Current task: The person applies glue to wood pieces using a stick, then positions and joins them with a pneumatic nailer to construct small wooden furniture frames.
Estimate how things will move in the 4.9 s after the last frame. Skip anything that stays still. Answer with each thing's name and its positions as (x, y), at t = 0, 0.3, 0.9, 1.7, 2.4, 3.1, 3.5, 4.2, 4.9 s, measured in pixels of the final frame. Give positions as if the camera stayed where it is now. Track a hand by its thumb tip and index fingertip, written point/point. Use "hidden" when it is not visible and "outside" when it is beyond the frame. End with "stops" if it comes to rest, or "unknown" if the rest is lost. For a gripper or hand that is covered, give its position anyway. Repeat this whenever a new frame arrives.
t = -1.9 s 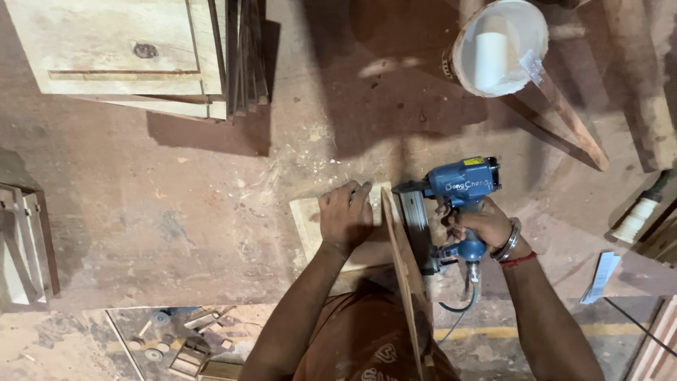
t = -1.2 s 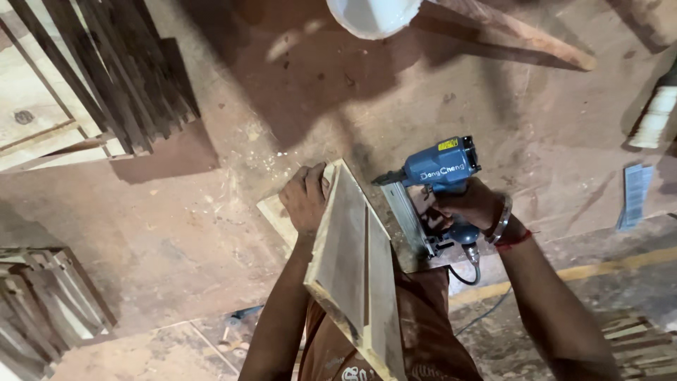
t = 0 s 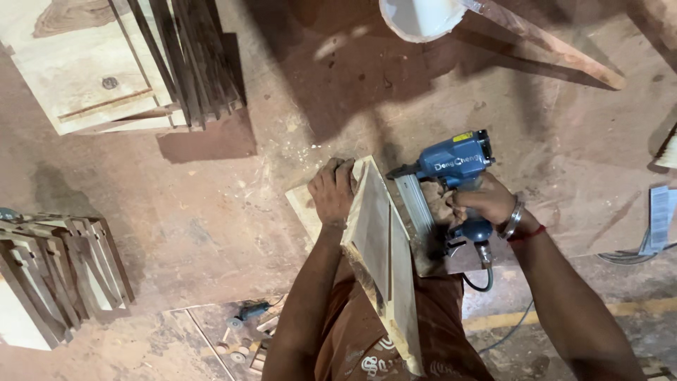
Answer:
blue pneumatic nailer: (450, 182) (452, 191) (453, 191) (544, 226) (480, 210) (485, 203) (491, 203) (512, 207) (488, 215)
L-shaped wooden panel assembly: (367, 229) (365, 223) (366, 222) (410, 198) (371, 201) (380, 201) (409, 191) (415, 188) (383, 190)
left hand: (350, 168)/(349, 158) (351, 170)/(349, 156) (351, 167)/(349, 154) (379, 160)/(374, 142) (364, 170)/(347, 145) (375, 169)/(363, 147) (377, 169)/(361, 147) (383, 167)/(367, 144) (370, 166)/(355, 143)
right hand: (454, 200)/(449, 198) (457, 207)/(451, 202) (457, 207)/(450, 204) (524, 242)/(515, 235) (478, 227)/(471, 223) (485, 221)/(478, 214) (485, 225)/(476, 217) (501, 226)/(496, 221) (486, 233)/(477, 224)

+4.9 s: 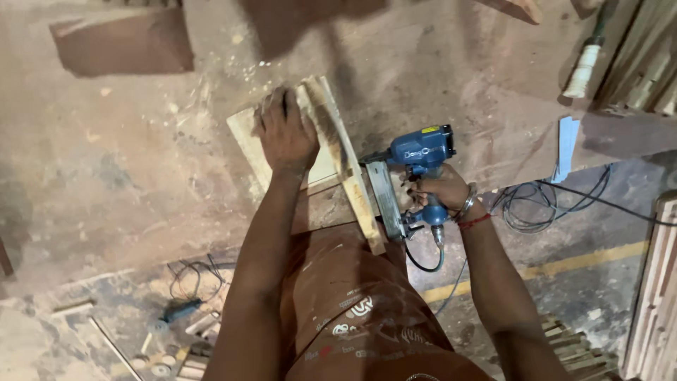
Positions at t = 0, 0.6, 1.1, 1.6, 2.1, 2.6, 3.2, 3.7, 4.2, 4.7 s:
blue pneumatic nailer: (418, 168) (413, 169) (431, 166) (434, 166) (431, 167) (432, 167) (432, 166) (457, 154) (494, 103) (494, 103)
L-shaped wooden panel assembly: (319, 143) (319, 150) (352, 142) (352, 141) (352, 143) (351, 143) (350, 142) (350, 141) (315, 143) (322, 150)
left hand: (306, 116)/(289, 90) (309, 117)/(293, 95) (318, 114)/(302, 90) (321, 114)/(304, 89) (320, 114)/(304, 89) (321, 115)/(305, 90) (321, 114)/(304, 90) (319, 116)/(302, 91) (312, 115)/(288, 87) (307, 138)/(286, 111)
right hand: (417, 186)/(408, 179) (415, 184)/(409, 179) (425, 186)/(418, 178) (428, 186)/(423, 182) (426, 186)/(421, 182) (427, 186)/(419, 181) (426, 185)/(418, 179) (449, 167)/(444, 160) (538, 114)/(557, 95) (371, 183)/(370, 156)

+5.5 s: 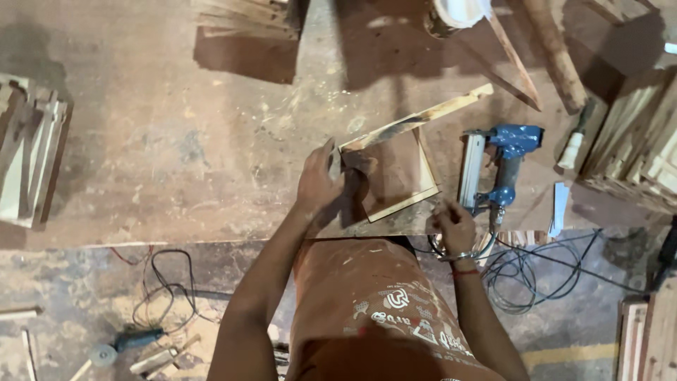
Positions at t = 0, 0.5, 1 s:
L-shaped wooden panel assembly: (389, 157) (388, 154) (366, 131)
left hand: (342, 174)/(329, 140) (343, 166)/(343, 143) (326, 186)/(324, 166)
right hand: (438, 210)/(443, 199) (404, 208)/(410, 191) (401, 165)/(411, 144)

